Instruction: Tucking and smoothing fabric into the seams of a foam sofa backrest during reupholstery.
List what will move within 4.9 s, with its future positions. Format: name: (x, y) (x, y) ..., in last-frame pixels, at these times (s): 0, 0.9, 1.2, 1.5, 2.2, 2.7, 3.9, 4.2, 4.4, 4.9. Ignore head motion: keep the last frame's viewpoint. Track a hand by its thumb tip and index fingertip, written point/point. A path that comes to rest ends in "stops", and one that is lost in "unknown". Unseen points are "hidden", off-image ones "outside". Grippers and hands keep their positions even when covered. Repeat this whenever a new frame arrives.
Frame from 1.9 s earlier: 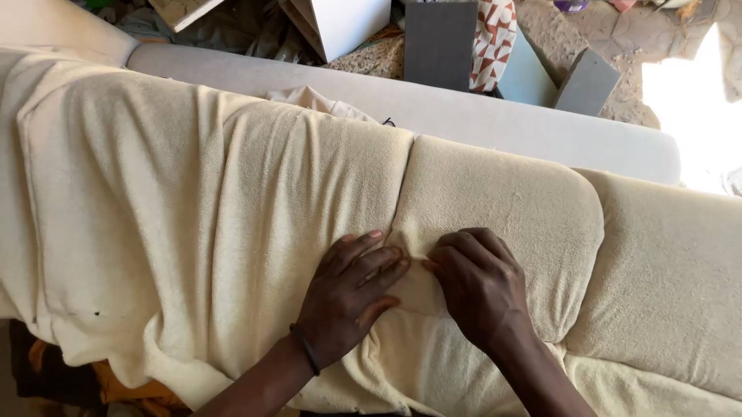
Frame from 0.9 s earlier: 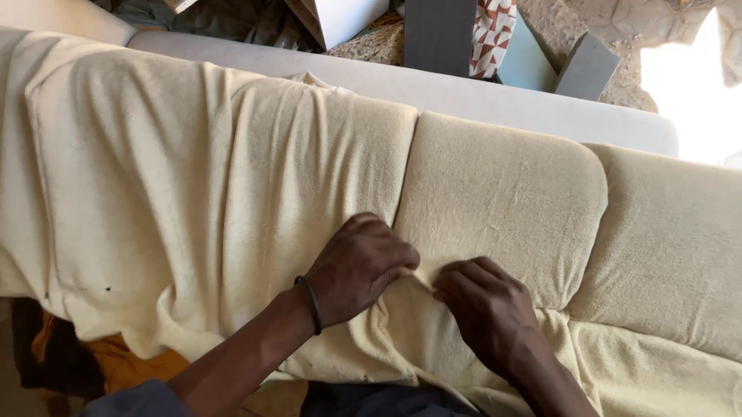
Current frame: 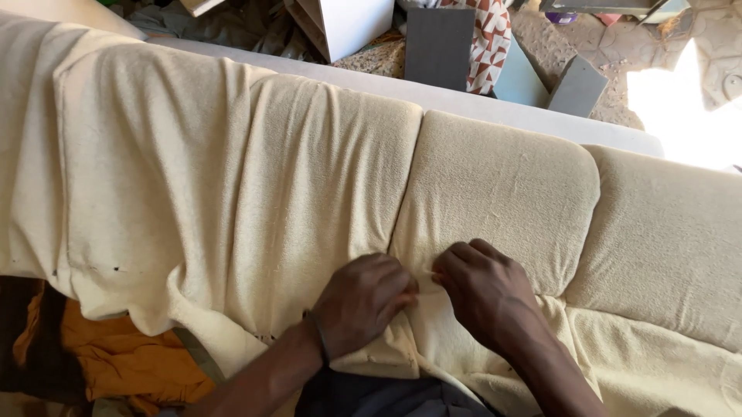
cream upholstery fabric: (423, 237) (422, 234) (426, 226) (421, 227) (451, 224) (471, 224) (491, 211) (488, 221) (478, 223) (484, 227)
left hand: (417, 298)/(410, 297) (411, 276)/(414, 278) (400, 287)/(411, 254) (411, 294)/(411, 260) (532, 211)/(526, 178) (540, 139)/(516, 154) (575, 255)/(584, 207) (587, 205)/(588, 217) (587, 212)/(576, 220) (555, 282)/(569, 256)
right hand: (436, 277)/(443, 277) (434, 297)/(418, 287) (420, 310)/(406, 262) (405, 318)/(420, 264) (572, 217)/(573, 176) (594, 179)/(578, 161) (606, 170)/(586, 164) (603, 212)/(582, 217) (574, 220)/(572, 221) (575, 268)/(562, 274)

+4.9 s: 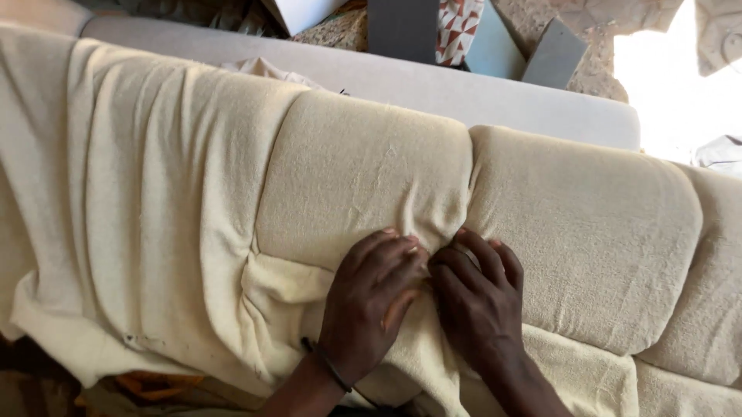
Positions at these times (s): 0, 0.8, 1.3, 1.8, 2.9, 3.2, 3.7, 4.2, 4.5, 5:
left hand: (415, 281)/(424, 253) (414, 302)/(421, 305) (408, 301)/(414, 311) (404, 301)/(411, 294) (362, 340)/(377, 297) (364, 293)/(366, 297) (368, 297)/(380, 291) (383, 325)/(388, 268) (392, 305)/(393, 295) (400, 309)/(384, 306)
right hand: (444, 264)/(433, 270) (455, 272)/(450, 248) (450, 294)/(435, 248) (431, 313)/(425, 303) (409, 309)/(410, 306) (397, 307)/(390, 296) (405, 321)/(391, 309) (391, 323)/(386, 283) (386, 339)/(385, 284) (402, 323)/(435, 274)

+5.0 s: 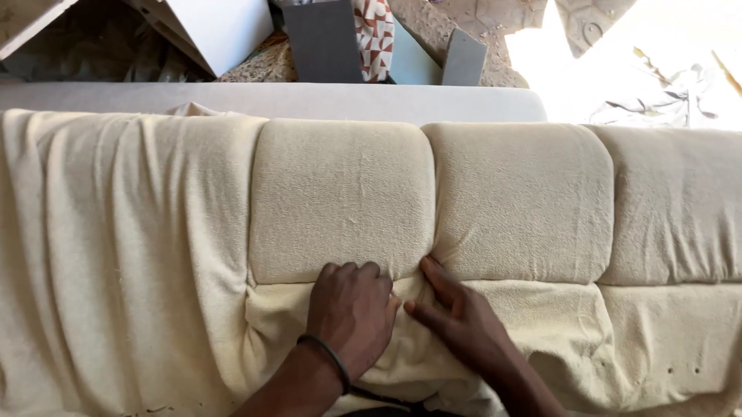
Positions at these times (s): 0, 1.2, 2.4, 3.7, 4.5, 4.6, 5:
black cord: (386, 400) (386, 400) (363, 388) hidden hidden hidden hidden
left hand: (403, 296)/(388, 299) (416, 308)/(422, 289) (423, 295)/(420, 273) (412, 363)/(424, 276) (387, 403)/(424, 294) (387, 403)/(422, 294) (431, 354)/(432, 295)
right hand: (409, 308)/(425, 258) (415, 348)/(418, 287) (391, 388)/outside (390, 383)/(395, 362) (412, 362)/(407, 348) (411, 368)/(404, 352) outside

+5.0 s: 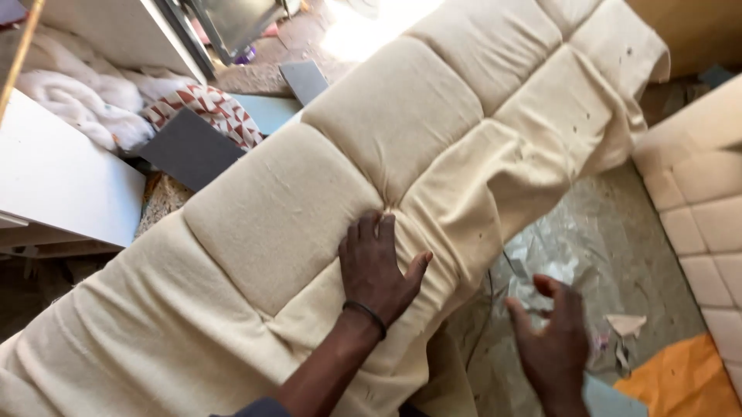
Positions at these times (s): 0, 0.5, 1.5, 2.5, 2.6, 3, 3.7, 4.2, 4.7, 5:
cream upholstery fabric: (313, 237) (341, 212) (334, 229) (282, 212) (275, 212) (268, 207) (351, 182) (357, 178) (353, 183) (353, 186)
left hand: (428, 256)/(392, 218) (442, 176)/(433, 162) (367, 66)/(357, 75) (366, 97)/(367, 112) (367, 99)/(369, 113) (376, 99)/(380, 113) (447, 80)/(438, 67) (456, 82)/(460, 82) (467, 128)/(432, 88) (432, 110)/(440, 109)
right hand: (511, 301)/(538, 279) (466, 162)/(449, 146) (447, 58)/(436, 59) (386, 64)/(381, 79) (383, 67)/(380, 79) (399, 66)/(406, 72) (451, 83)/(443, 90) (459, 81)/(457, 90) (469, 92)/(477, 97) (462, 92)/(468, 91)

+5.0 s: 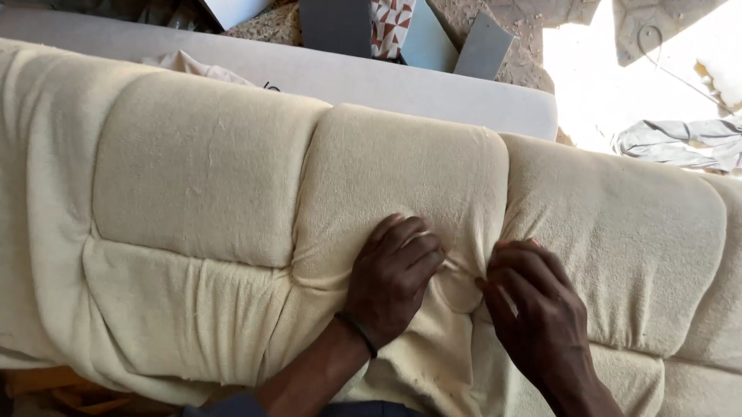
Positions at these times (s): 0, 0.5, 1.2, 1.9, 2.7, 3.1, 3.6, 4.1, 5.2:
cream upholstery fabric: (272, 226) (271, 226) (268, 214) (270, 224) (268, 227) (273, 219) (281, 217) (275, 220) (259, 205)
left hand: (431, 251)/(441, 259) (453, 274)/(434, 267) (432, 256)/(409, 268) (403, 339)/(384, 302) (395, 346)/(381, 299) (368, 310)/(379, 309) (389, 316)/(392, 285) (322, 320)/(333, 289) (304, 279)/(315, 272)
right hand: (481, 272)/(489, 279) (447, 271)/(450, 268) (428, 271)/(430, 246) (405, 273)/(395, 222) (404, 336)/(391, 313) (411, 325)/(407, 313) (392, 340)/(392, 290) (374, 335)/(390, 278) (339, 168)/(335, 157)

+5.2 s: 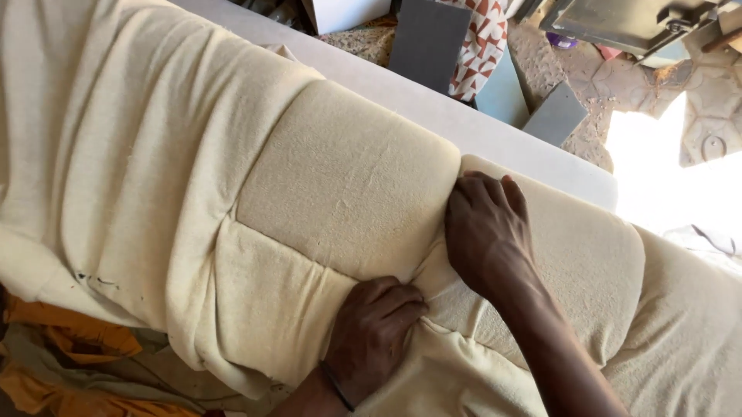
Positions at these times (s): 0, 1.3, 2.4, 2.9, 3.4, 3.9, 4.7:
cream upholstery fabric: (377, 226) (376, 235) (383, 230) (402, 248) (409, 244) (400, 238) (436, 270)
left hand: (417, 312)/(426, 308) (405, 323)/(409, 320) (410, 319)/(417, 295) (473, 344)/(480, 327) (564, 398)/(564, 386) (568, 383)/(570, 368) (559, 393)/(546, 396)
right hand: (458, 211)/(450, 197) (407, 380)/(430, 330) (397, 367)/(409, 293) (447, 384)/(448, 330) (614, 228)/(603, 202) (578, 193)/(550, 162) (575, 403)/(565, 381)

